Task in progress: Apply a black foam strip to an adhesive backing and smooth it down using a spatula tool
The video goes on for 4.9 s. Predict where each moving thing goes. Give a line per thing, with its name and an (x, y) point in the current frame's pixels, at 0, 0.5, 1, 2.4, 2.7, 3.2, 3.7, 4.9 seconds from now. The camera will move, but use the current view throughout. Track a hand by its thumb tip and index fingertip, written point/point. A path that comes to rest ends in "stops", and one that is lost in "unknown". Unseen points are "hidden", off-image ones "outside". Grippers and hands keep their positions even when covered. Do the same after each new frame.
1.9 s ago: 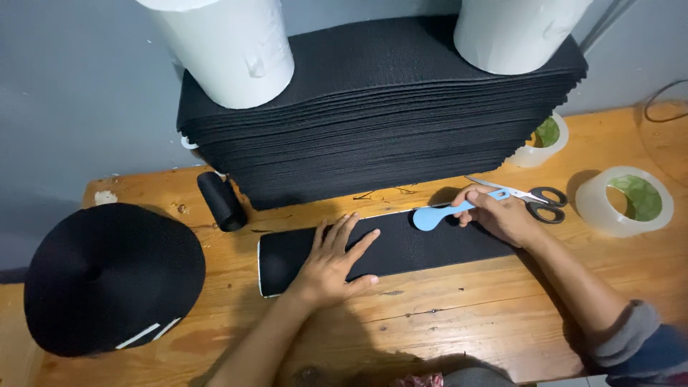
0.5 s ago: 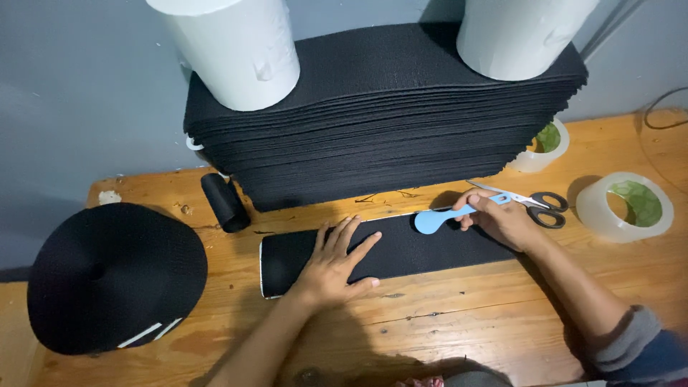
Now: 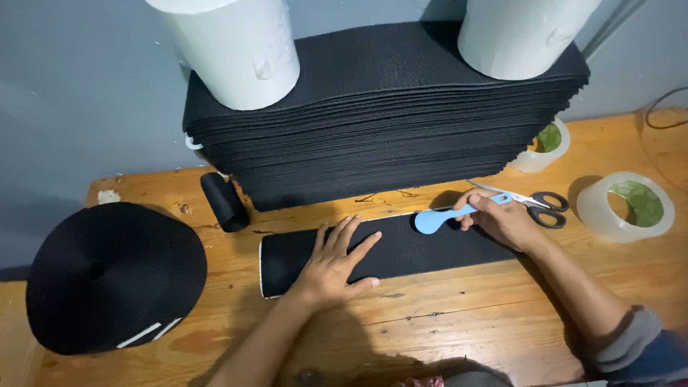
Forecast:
light blue spatula tool: (458, 213) (459, 212) (458, 214) (458, 214) (457, 212) (455, 233) (447, 226) (448, 247)
right hand: (469, 198)/(456, 206) (470, 198)/(456, 206) (469, 199)/(456, 208) (471, 201)/(459, 208) (468, 196)/(454, 203) (458, 215)/(449, 225) (453, 213)/(442, 219) (450, 224)/(442, 234)

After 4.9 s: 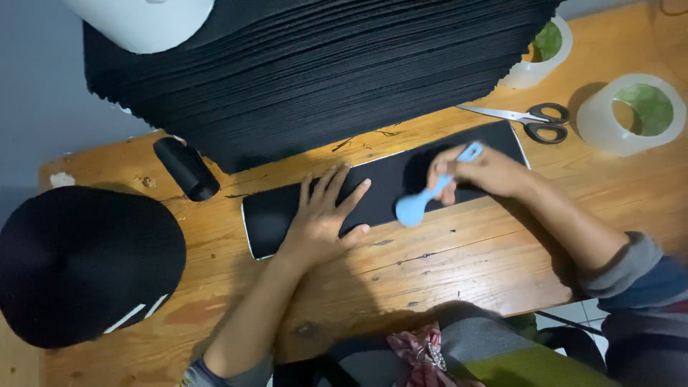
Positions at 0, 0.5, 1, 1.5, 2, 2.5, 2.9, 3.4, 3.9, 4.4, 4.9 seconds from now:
light blue spatula tool: (436, 187) (411, 183) (407, 196) (410, 190) (407, 192) (425, 184) (415, 190) (420, 180) (414, 168) (416, 148) (416, 171)
black foam strip: (385, 190) (386, 188) (387, 189) (387, 189) (387, 189) (386, 190) (387, 189) (404, 189) (416, 183) stops
white printed adhesive backing strip: (385, 190) (386, 188) (387, 189) (387, 189) (387, 189) (386, 190) (388, 189) (406, 189) (418, 183) stops
black-handled scissors: (525, 118) (525, 118) (525, 118) (525, 118) (525, 118) (525, 118) (525, 118) (534, 118) (539, 106) stops
left hand: (368, 228)/(369, 181) (368, 228)/(358, 170) (372, 229)/(353, 165) (370, 231)/(350, 163) (370, 232)/(349, 160) (369, 231)/(350, 161) (371, 231)/(351, 162) (388, 229)/(371, 160) (402, 222)/(382, 154) (360, 239)/(340, 171) (355, 244)/(337, 176)
right hand: (437, 162)/(430, 174) (413, 162)/(407, 176) (407, 175)/(402, 188) (410, 170)/(404, 181) (406, 175)/(403, 192) (423, 163)/(418, 178) (415, 168)/(408, 183) (419, 161)/(413, 173) (417, 151)/(407, 163) (424, 132)/(411, 142) (420, 155)/(410, 168)

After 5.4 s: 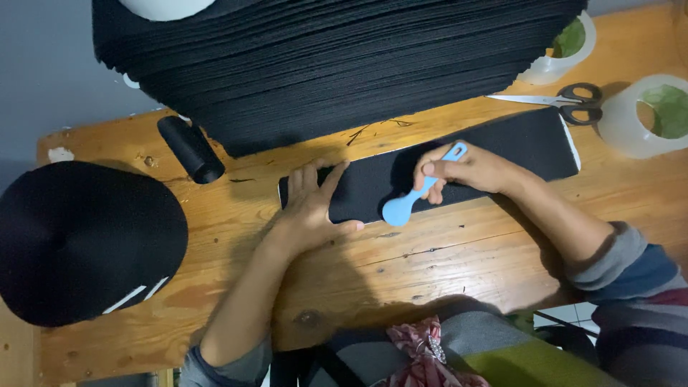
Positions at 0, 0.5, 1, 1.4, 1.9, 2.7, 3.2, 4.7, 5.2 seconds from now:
light blue spatula tool: (424, 187) (426, 136) (435, 176) (431, 136) (428, 135) (425, 154) (423, 137) (416, 152) (414, 139)
right hand: (422, 167)/(416, 179) (435, 123)/(419, 130) (434, 158)/(426, 167) (438, 122)/(426, 132) (437, 125)/(425, 134) (433, 136)/(422, 147) (432, 126)/(422, 133) (432, 131)/(416, 142) (431, 130)/(414, 133)

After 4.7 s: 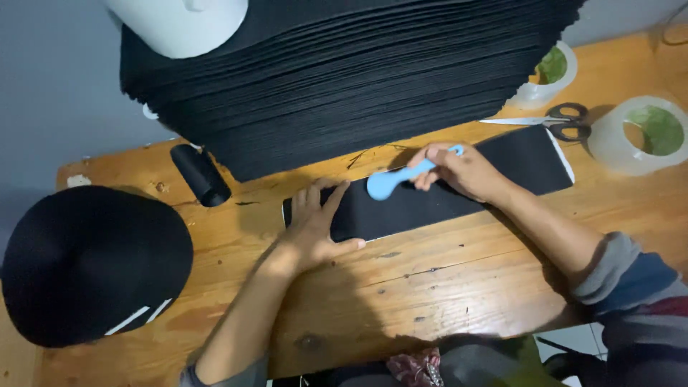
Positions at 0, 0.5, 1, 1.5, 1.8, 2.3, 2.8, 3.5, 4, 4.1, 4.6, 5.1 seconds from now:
light blue spatula tool: (412, 172) (409, 159) (408, 170) (414, 171) (415, 164) (412, 173) (410, 170) (411, 165) (413, 196) (410, 172) (407, 207) (405, 198)
right hand: (426, 152)/(411, 162) (424, 150)/(409, 154) (422, 152)/(406, 161) (428, 155)/(413, 167) (429, 150)/(413, 157) (425, 155)/(409, 167) (426, 155)/(408, 165) (427, 149)/(409, 159) (422, 174)/(411, 191) (425, 156)/(407, 167) (412, 184)/(403, 203) (416, 174)/(401, 189)

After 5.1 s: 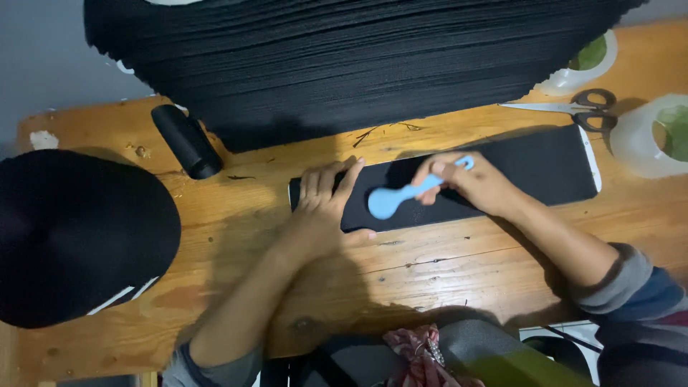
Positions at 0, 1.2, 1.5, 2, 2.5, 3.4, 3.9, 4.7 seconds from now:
light blue spatula tool: (417, 188) (419, 197) (421, 151) (421, 149) (422, 198) (425, 146) (417, 160) (415, 158)
black foam strip: (443, 188) (455, 188) (456, 187) (454, 186) (454, 188) (454, 183) stops
left hand: (377, 236)/(361, 156) (388, 237)/(371, 158) (388, 237)/(373, 159) (356, 241)/(347, 166) (350, 237)/(343, 169) (354, 231)/(345, 165) stops
right hand: (432, 164)/(414, 178) (430, 171)/(413, 186) (441, 141)/(419, 142) (443, 138)/(421, 142) (431, 174)/(418, 192) (447, 134)/(424, 137) (435, 149)/(413, 154) (435, 147)/(412, 150)

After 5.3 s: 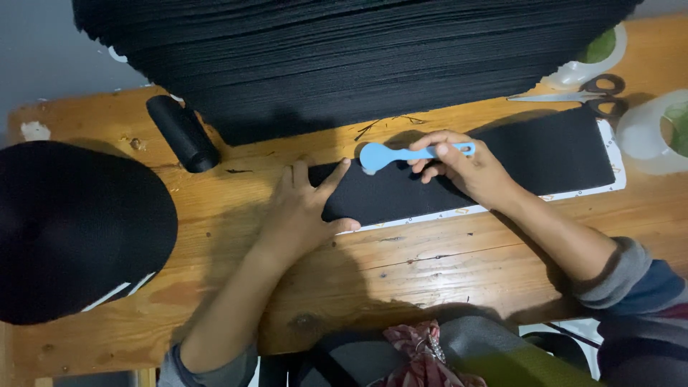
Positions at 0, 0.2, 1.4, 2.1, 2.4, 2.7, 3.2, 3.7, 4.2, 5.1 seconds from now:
light blue spatula tool: (413, 154) (414, 193) (422, 189) (420, 149) (420, 149) (419, 148) (421, 151) (422, 151) (419, 146) (391, 168)
black foam strip: (457, 174) (457, 174) (456, 174) (455, 172) (454, 172) (455, 171) (455, 174) (452, 174) (442, 174) (442, 173)
left hand: (358, 226)/(348, 158) (356, 227)/(347, 159) (357, 224)/(346, 158) (341, 216)/(337, 163) (340, 218)/(334, 160) (341, 217)/(332, 159) (338, 218)/(334, 161) (339, 232)/(336, 165) stops
right hand: (435, 147)/(414, 147) (430, 170)/(412, 184) (433, 162)/(418, 178) (441, 135)/(419, 140) (441, 136)/(420, 140) (441, 135)/(420, 139) (442, 136)/(419, 140) (442, 137)/(420, 146) (439, 138)/(417, 139) (404, 148)/(387, 161)

